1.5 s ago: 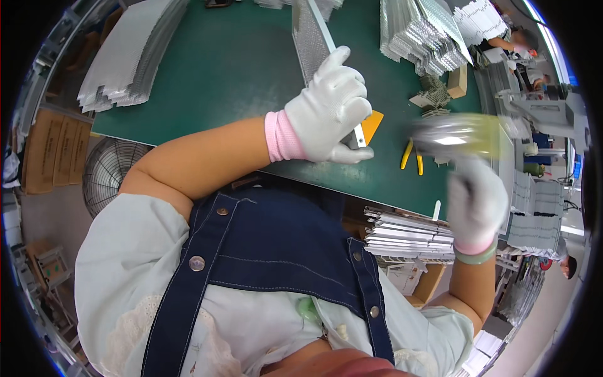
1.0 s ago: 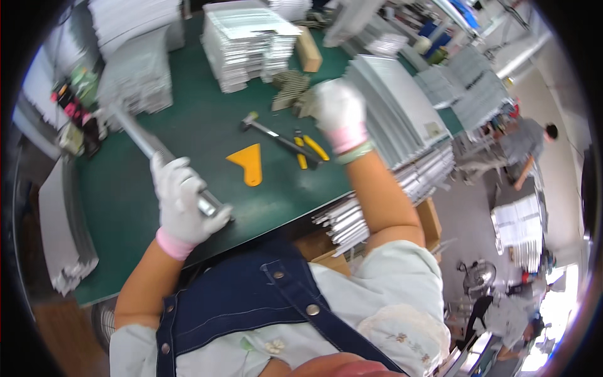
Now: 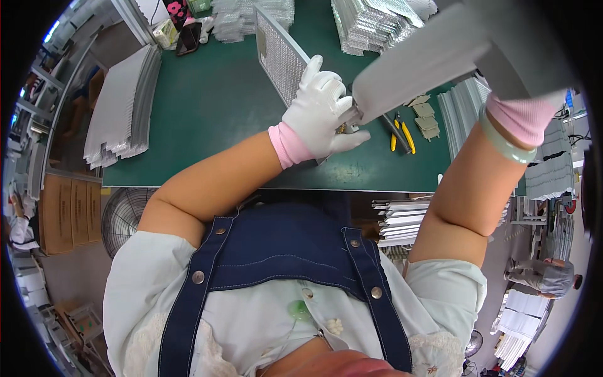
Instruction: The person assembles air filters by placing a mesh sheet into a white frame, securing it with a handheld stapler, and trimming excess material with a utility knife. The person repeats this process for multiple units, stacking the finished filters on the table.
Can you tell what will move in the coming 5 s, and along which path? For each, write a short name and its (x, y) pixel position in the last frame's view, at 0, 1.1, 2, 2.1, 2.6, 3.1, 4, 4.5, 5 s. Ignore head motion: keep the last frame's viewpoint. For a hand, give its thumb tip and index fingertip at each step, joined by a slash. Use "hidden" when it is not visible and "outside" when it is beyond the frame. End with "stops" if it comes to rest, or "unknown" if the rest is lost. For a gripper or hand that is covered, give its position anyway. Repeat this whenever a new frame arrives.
white-framed metal mesh filter: (287, 71) (291, 73) (291, 68) (292, 65) (260, 145) (353, 208) (363, 218) (365, 214) (364, 195)
orange power screwdriver with gray screw feeder: (462, 47) (403, 34) (429, 41) (424, 32) (471, 76) (466, 97) (403, 107) (415, 105) (483, 117)
left hand: (361, 139)/(346, 113) (372, 129)/(366, 104) (366, 135)/(365, 108) (364, 133)/(360, 108) (244, 95)/(227, 87) (312, 187)/(311, 172) (323, 211)/(326, 203) (327, 204)/(332, 197) (345, 178)/(333, 170)

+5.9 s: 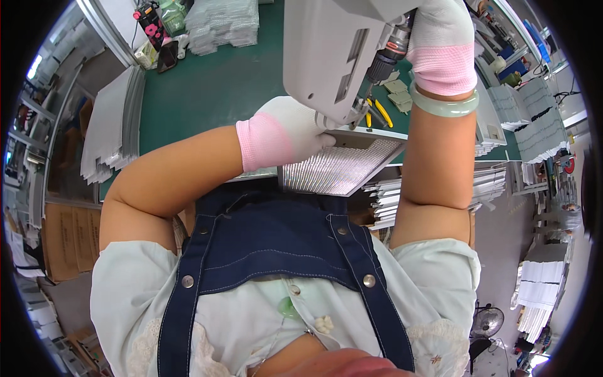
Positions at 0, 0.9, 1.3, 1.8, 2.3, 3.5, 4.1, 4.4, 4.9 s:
white-framed metal mesh filter: (337, 160) (356, 160) outside (314, 65) (248, 60) (199, 78) (203, 78) (203, 75) (242, 113)
small black-handled mallet: (373, 112) (373, 112) (373, 112) (373, 112) (373, 112) (310, 19) (291, 12) (315, 53) (330, 81)
orange power screwdriver with gray screw feeder: (351, 42) outside (480, 2) stops
left hand: (333, 139)/(344, 117) (296, 145)/(303, 129) (167, 52)/(169, 22) (274, 80)/(259, 63) (291, 132)/(270, 62) (190, 153)/(194, 140) (188, 161)/(192, 150) (189, 160)/(192, 152) (240, 149)/(237, 119)
right hand: outside outside (427, 12)/outside (361, 142)/(358, 130) (272, 150)/(269, 121) (316, 34)/(324, 27) (301, 15)/(310, 14) (325, 55)/(326, 53) (338, 114)/(341, 113)

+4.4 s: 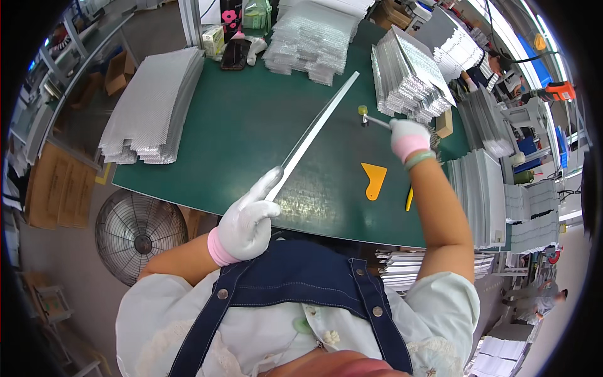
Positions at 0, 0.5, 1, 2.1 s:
white-framed metal mesh filter: (314, 132) (320, 174) (351, 170) (499, 194)
small black-handled mallet: (386, 125) (388, 155) stops
left hand: (262, 211)/(275, 210) (307, 209)/(311, 176) (310, 185)/(323, 195) (360, 202)/(368, 180)
right hand: (397, 133)/(396, 130) (386, 192)/(386, 189) (417, 234)/(396, 198) (523, 197)/(523, 178)

